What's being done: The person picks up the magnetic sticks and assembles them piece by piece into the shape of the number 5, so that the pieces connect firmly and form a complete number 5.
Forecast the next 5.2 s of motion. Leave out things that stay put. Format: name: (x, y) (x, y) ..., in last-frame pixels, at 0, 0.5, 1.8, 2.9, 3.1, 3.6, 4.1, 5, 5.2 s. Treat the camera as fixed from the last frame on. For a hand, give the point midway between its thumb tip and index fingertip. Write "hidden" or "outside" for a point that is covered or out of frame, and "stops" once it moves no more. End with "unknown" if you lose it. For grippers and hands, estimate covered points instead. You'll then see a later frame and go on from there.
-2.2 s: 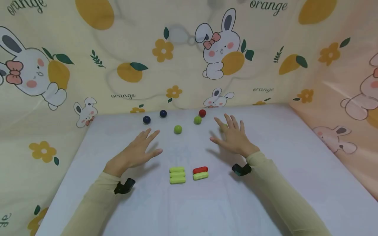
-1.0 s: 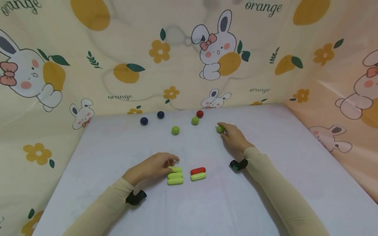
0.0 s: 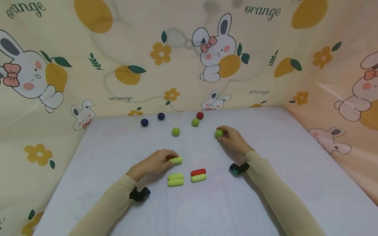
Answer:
light green magnetic stick: (175, 161) (178, 153) (186, 148) stops
green magnetic ball: (219, 134) (213, 137) (198, 148) stops
left hand: (179, 161) (182, 153) (190, 148) (180, 147) (179, 145) (175, 137) (176, 128) (180, 132) (180, 133)
right hand: (221, 133) (214, 137) (200, 147) stops

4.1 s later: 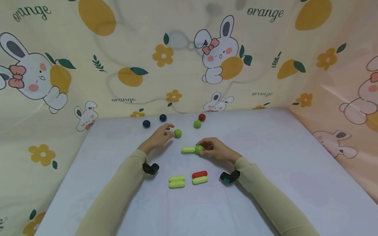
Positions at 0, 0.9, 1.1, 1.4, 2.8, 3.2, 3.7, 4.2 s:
green magnetic ball: (178, 133) (176, 134) (175, 135) (174, 136) (175, 149) (177, 150) stops
left hand: (177, 130) (182, 134) (182, 134) (180, 136) (181, 149) stops

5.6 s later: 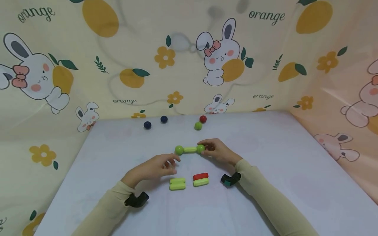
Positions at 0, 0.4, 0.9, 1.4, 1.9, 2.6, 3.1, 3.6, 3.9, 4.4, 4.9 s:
light green magnetic stick: (178, 181) (178, 181) (179, 181) (179, 178) (179, 172) (177, 165) (178, 160) stops
left hand: (182, 167) (182, 177) (183, 181) (183, 179) (184, 171) (182, 161) (181, 157) stops

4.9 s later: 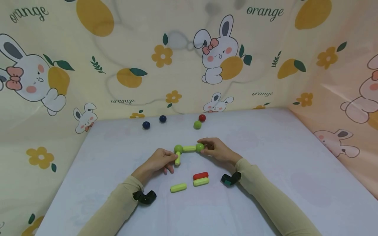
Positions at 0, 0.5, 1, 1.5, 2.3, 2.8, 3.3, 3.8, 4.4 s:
red magnetic ball: (202, 118) (202, 118) (202, 118) (202, 118) (202, 118) (205, 119) (210, 120) (209, 124) (203, 133)
right hand: (202, 147) (202, 147) (203, 144) (207, 133) (206, 119) (207, 119) (211, 119) (212, 123) (205, 133)

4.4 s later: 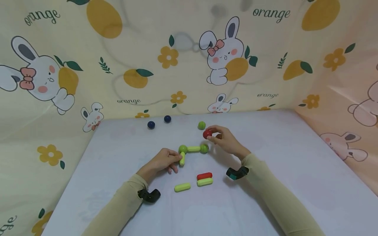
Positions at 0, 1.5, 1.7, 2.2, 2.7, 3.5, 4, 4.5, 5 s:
light green magnetic stick: (194, 149) (194, 149) (194, 149) (194, 149) (194, 149) (194, 144) (193, 144) (192, 142) (191, 142)
green magnetic ball: (204, 148) (204, 148) (204, 148) (204, 148) (204, 148) (204, 143) (204, 143) (202, 141) (201, 141)
red magnetic ball: (207, 134) (186, 160) (184, 163) (183, 168) (183, 169) (185, 166) (184, 165) (182, 162) (181, 162)
red magnetic stick: (204, 176) (204, 176) (204, 176) (204, 176) (204, 176) (204, 176) (204, 176) (205, 176) (203, 167)
right hand: (210, 134) (189, 161) (187, 164) (186, 167) (187, 167) (191, 162) (206, 170) (209, 174) (208, 168)

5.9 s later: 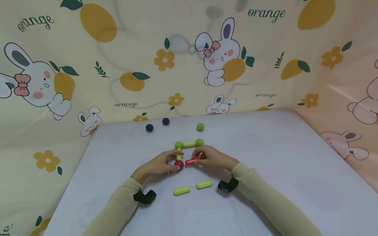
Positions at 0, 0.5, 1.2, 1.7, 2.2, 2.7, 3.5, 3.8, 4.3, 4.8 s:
green magnetic ball: (200, 127) (200, 127) (200, 127) (200, 127) (200, 127) (200, 127) (205, 130) (207, 130) (208, 137) (207, 146)
right hand: (197, 162) (196, 163) (195, 163) (197, 158) (206, 134) (203, 125) (207, 129) (208, 130) (209, 136) (208, 145)

